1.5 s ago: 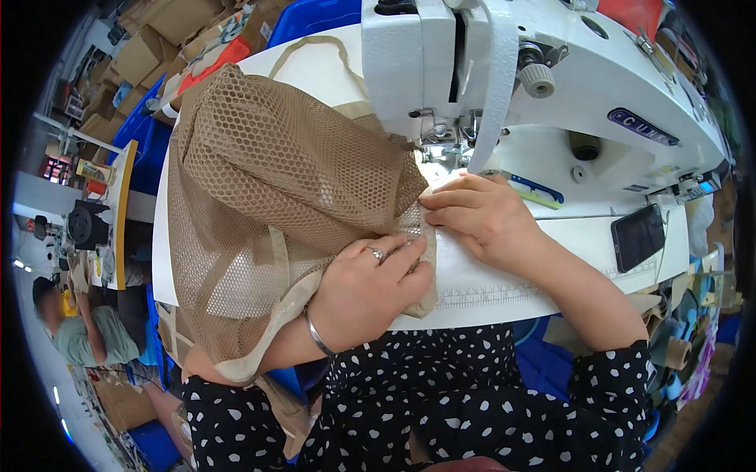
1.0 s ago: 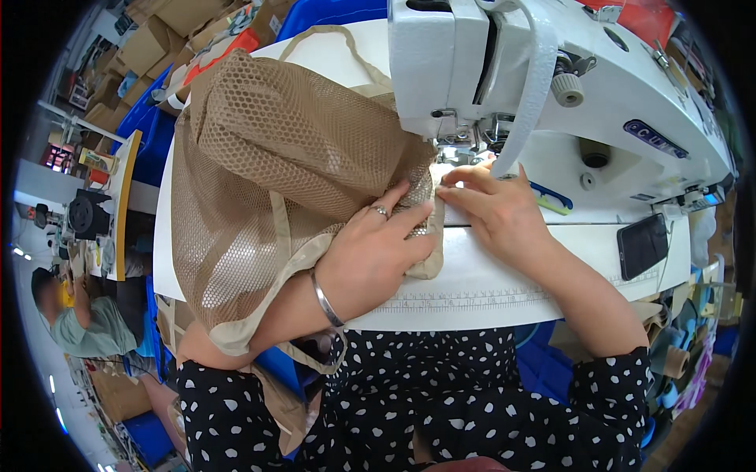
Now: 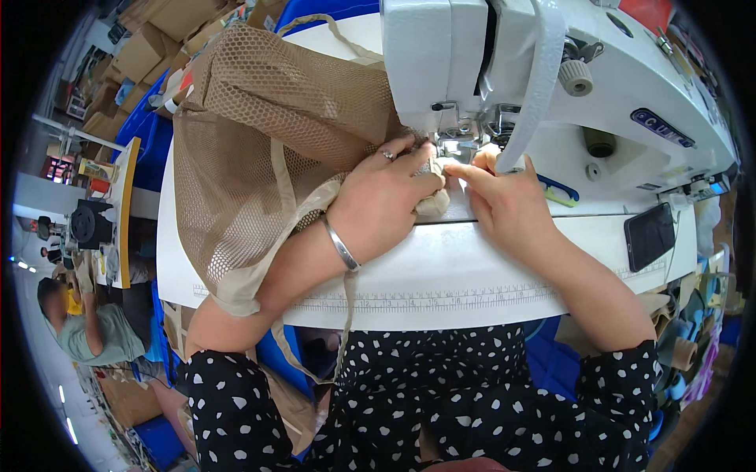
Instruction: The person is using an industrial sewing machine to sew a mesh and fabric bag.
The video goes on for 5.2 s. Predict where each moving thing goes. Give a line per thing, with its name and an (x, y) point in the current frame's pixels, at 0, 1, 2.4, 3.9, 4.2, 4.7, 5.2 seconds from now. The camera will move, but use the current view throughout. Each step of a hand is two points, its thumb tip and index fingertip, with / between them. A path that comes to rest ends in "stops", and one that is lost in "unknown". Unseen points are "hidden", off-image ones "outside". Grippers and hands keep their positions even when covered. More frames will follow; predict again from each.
tan mesh bag with beige trim: (289, 147) (277, 128) hidden hidden hidden hidden hidden
tan mesh bag with beige trim: (177, 327) (177, 327) (208, 361) (159, 274) (207, 199) (174, 221) (80, 394)
left hand: (402, 199)/(438, 178) (418, 178)/(437, 155) (223, 282)/(199, 296) (273, 183)/(243, 134) (349, 148)/(316, 126) (149, 157)/(153, 144) unknown
right hand: (471, 188)/(453, 172) (475, 179)/(465, 170) (496, 143)/(482, 136) (366, 319)/(336, 277) (373, 333)/(343, 296) (360, 151)/(382, 120) (305, 214)/(313, 117)

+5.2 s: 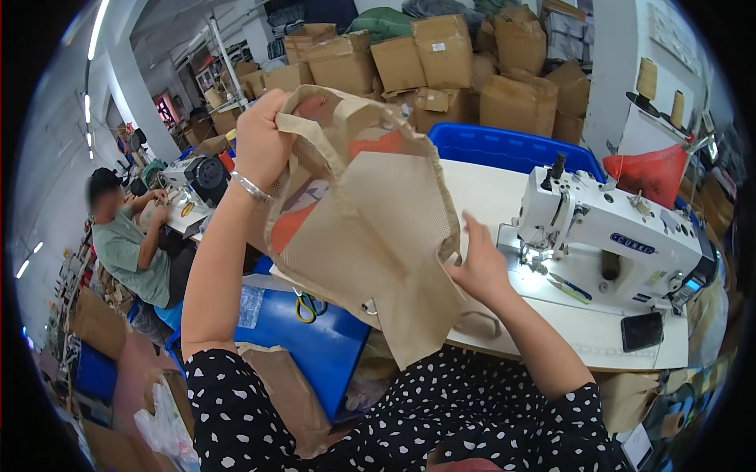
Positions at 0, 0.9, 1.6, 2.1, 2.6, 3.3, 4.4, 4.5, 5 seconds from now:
tan mesh bag with beige trim: (364, 224) (401, 178) (399, 251) (409, 276) (435, 247) (439, 247) (424, 259) (424, 258) (431, 246)
left hand: (313, 109)/(313, 101) (359, 322)/(392, 318) (427, 392)/(474, 375) (469, 299)/(483, 278) (497, 274)/(506, 261) (495, 279)/(510, 274) (503, 309)/(512, 281) (505, 312)/(512, 282) (503, 343)/(516, 302)
right hand: (439, 268)/(465, 218) (455, 206)/(458, 186) (462, 284)/(482, 260) (506, 315)/(497, 300) (515, 302)/(513, 290) (523, 301)/(517, 288) (525, 295)/(522, 279) stops

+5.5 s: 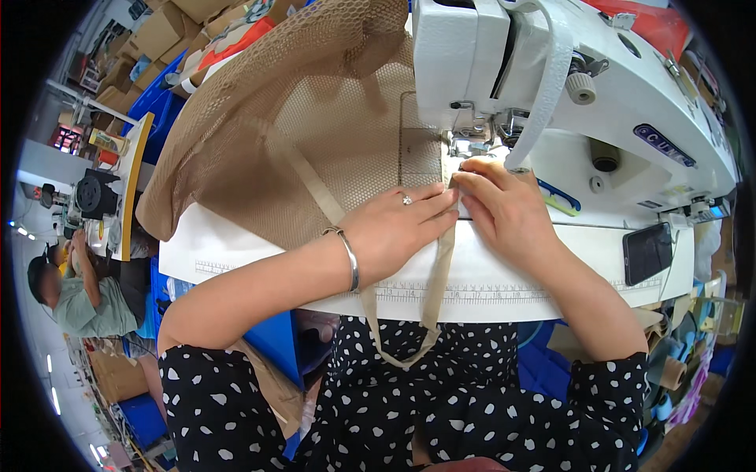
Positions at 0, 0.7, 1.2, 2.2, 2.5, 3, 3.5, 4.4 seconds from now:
tan mesh bag with beige trim: (295, 130) (294, 111) stops
left hand: (417, 235)/(454, 211) (418, 247)/(451, 228) (411, 263)/(454, 248) (424, 274)/(453, 237) (425, 270)/(449, 237) (431, 274)/(451, 234) (432, 245)/(451, 212) (413, 233)/(446, 190)

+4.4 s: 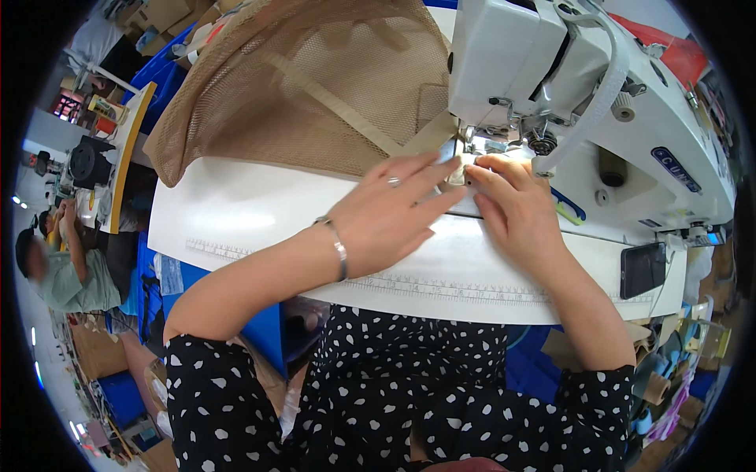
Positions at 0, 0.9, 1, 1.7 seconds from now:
tan mesh bag with beige trim: (307, 85) (149, 108) (150, 103) (268, 173)
left hand: (418, 226)/(457, 186) (260, 165)/(263, 106) (257, 166)/(267, 108) (415, 245)/(445, 207)
right hand: (483, 198)/(472, 169) (403, 220)/(402, 200) (401, 230)/(399, 212) (454, 280)/(445, 259)

